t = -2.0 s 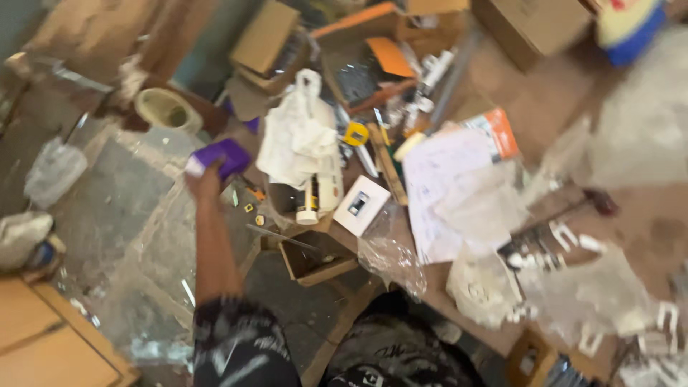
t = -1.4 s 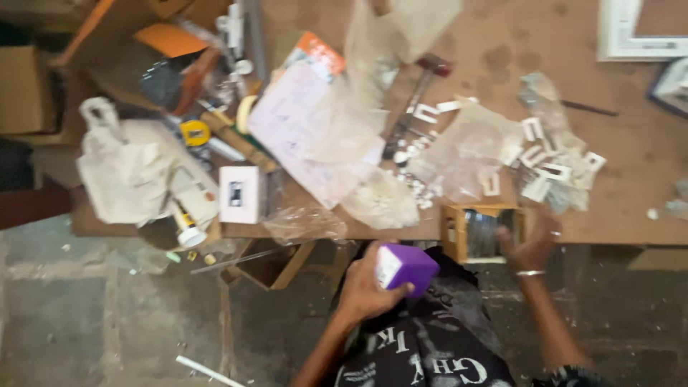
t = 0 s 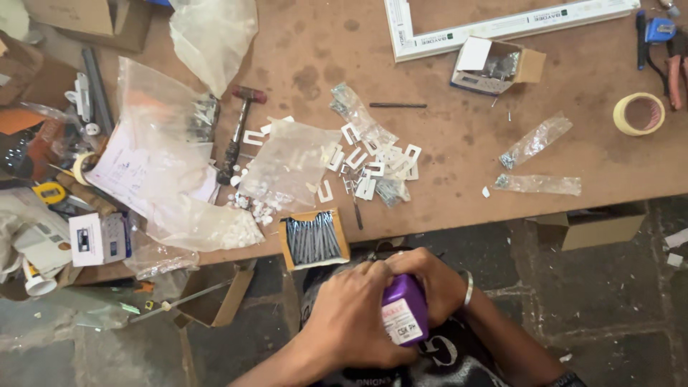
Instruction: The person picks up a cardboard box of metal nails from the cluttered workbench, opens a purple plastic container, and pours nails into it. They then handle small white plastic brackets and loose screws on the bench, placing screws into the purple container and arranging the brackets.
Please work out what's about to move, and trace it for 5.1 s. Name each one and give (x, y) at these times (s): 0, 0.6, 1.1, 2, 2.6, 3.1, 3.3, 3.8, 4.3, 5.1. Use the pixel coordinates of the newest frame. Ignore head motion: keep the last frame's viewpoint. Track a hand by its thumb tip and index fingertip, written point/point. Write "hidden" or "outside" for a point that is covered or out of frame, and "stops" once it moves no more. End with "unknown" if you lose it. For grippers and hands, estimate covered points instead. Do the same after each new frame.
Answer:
purple plastic container: (409, 301) (351, 284) (362, 291) (357, 349) (349, 351) (342, 330) (341, 320) (350, 345) (349, 332) (341, 342)
purple lid with white label: (401, 321) (331, 264) (371, 284) hidden hidden hidden hidden hidden hidden hidden
left hand: (404, 346)/(380, 280) (327, 289)/(341, 242) (315, 323)/(363, 233) outside/(370, 321) (331, 383)/(384, 320) (320, 378)/(365, 307) (327, 376)/(360, 298) outside/(361, 316) (332, 386)/(356, 309) (317, 378)/(354, 313)
right hand: (400, 321)/(390, 284) (338, 311)/(341, 275) (350, 321)/(352, 267) (334, 333)/(348, 327) (316, 353)/(348, 339) (324, 325)/(333, 305) (329, 326)/(338, 304) (341, 350)/(356, 332) (336, 344)/(351, 322) (332, 349)/(345, 330)

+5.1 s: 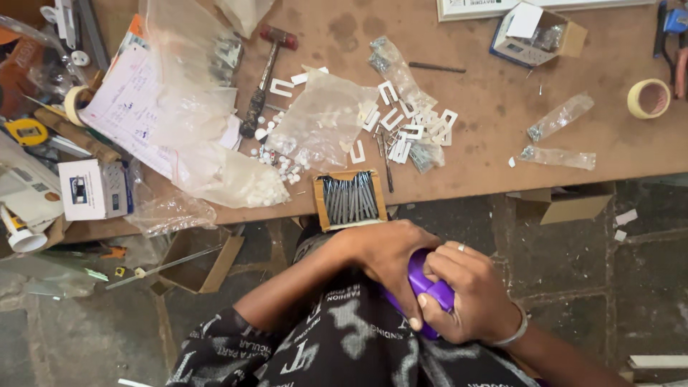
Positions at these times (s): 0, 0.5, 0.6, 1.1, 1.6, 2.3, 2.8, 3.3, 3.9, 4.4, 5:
purple plastic container: (429, 292) (422, 279) (421, 272) (420, 270) (422, 280) (406, 264) (418, 270) (420, 277) (422, 276) (411, 262) (406, 236)
purple lid with white label: hidden hidden hidden hidden hidden hidden hidden hidden hidden (450, 279) (434, 247)
left hand: (410, 326)/(428, 266) (402, 305)/(442, 263) (403, 301)/(441, 259) (405, 307)/(427, 246) (405, 305)/(430, 264) (401, 277)/(435, 261) (410, 282)/(437, 276) (408, 291)/(444, 274) (407, 293)/(441, 272) (389, 286)/(438, 256) (406, 271)/(415, 195)
right hand: (425, 298)/(436, 280) (425, 293)/(432, 264) (425, 289)/(432, 260) (424, 280)/(434, 259) (430, 296)/(438, 270) (431, 281)/(420, 263) (428, 304)/(430, 270) (431, 310)/(429, 280) (434, 304)/(431, 282) (430, 294)/(427, 253) (460, 197)/(400, 195)

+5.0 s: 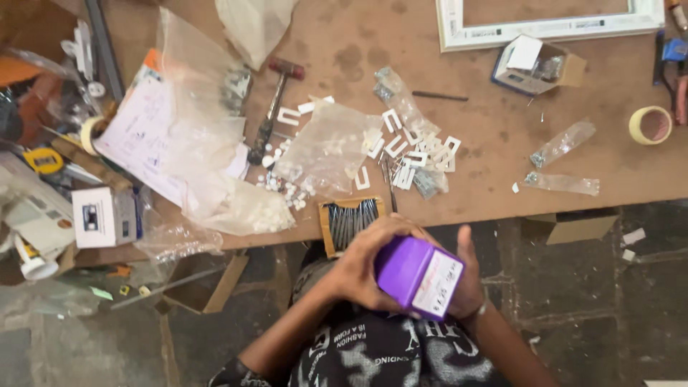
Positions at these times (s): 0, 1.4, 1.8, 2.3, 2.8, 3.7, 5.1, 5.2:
purple plastic container: (411, 273) (420, 297) (419, 289) (419, 280) (435, 292) (422, 278) (359, 261) (345, 253)
purple lid with white label: (439, 285) hidden hidden (405, 280) (429, 299) (392, 250) (351, 264) (340, 261)
left hand: (410, 308)/(419, 232) (410, 290)/(411, 283) (400, 272)/(399, 269) (418, 279)/(433, 258) (425, 325)/(428, 268) (404, 288)/(419, 263) (358, 295)/(354, 241) (345, 289)/(344, 237)
right hand: (463, 232)/(404, 227) (416, 321)/(391, 270) (405, 302)/(382, 266) (419, 298)/(390, 262) (444, 310)/(403, 285) (422, 301)/(384, 260) (308, 328)/(266, 303) (293, 320)/(253, 299)

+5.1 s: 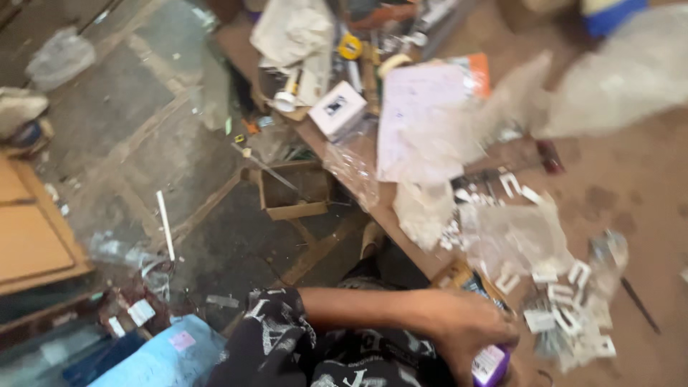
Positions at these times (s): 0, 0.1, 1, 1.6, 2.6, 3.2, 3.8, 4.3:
purple plastic container: (499, 371) (495, 353) hidden hidden hidden outside outside outside
purple lid with white label: (488, 364) (482, 351) hidden hidden hidden outside outside outside
left hand: outside/(505, 351) (462, 372)/(498, 338) (462, 309)/(460, 304) (475, 354)/(467, 343) outside outside outside outside
right hand: (400, 357)/(380, 299) (398, 339)/(376, 285) (372, 298)/(352, 260) (410, 334)/(384, 294) outside/(467, 371) outside/(484, 366) outside outside

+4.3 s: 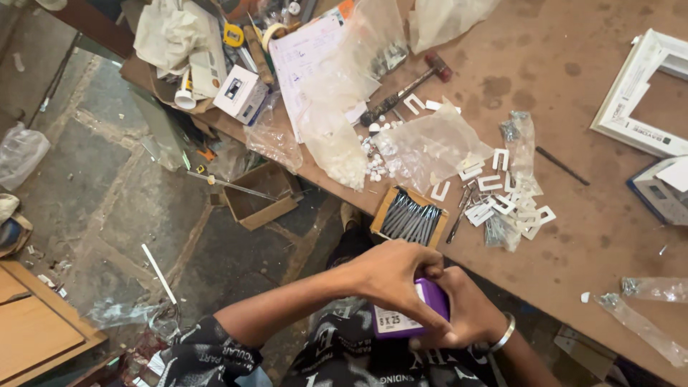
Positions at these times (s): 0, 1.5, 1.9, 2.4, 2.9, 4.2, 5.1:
purple plastic container: (426, 305) (440, 366) (446, 312) hidden hidden (433, 276) (491, 238)
purple lid with white label: (398, 318) hidden (411, 322) hidden hidden (412, 261) (425, 206)
left hand: (436, 336)/(417, 284) outside/(453, 341) (462, 334)/(446, 294) (456, 221)/(438, 215) (422, 219)/(405, 224) (445, 248)/(438, 246) (446, 183)/(440, 176)
right hand: (418, 345)/(413, 289) (429, 376)/(434, 343) (428, 332)/(432, 292) (414, 215)/(417, 190) (398, 226)/(404, 199) (430, 289)/(421, 257) (471, 248)/(496, 219)

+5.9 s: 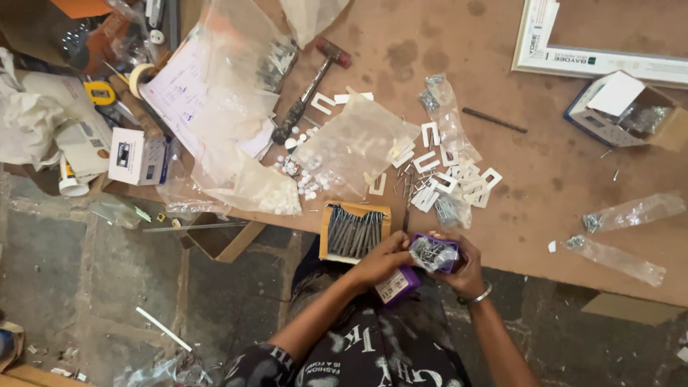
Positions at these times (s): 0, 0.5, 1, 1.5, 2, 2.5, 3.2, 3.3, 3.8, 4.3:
purple lid with white label: (396, 285) (411, 284) (404, 273) (396, 262) (394, 262) (393, 262) (335, 251) (338, 246) (350, 244) (346, 240)
left hand: (413, 257)/(407, 249) (436, 258)/(419, 245) (437, 246)/(429, 241) (421, 244)/(413, 241) (421, 247)/(418, 241) (419, 248)/(419, 243) (345, 235)/(348, 228) (346, 231)/(349, 222) (355, 234)/(358, 222) (413, 271)/(422, 229)
right hand: (427, 272)/(436, 236) (437, 261)/(442, 233) (454, 256)/(465, 262) (460, 261)/(469, 265) (443, 254)/(453, 249) (440, 254)/(456, 248) (443, 254)/(455, 243) (442, 251)/(456, 240) (443, 252)/(455, 239) (434, 248)/(445, 240)

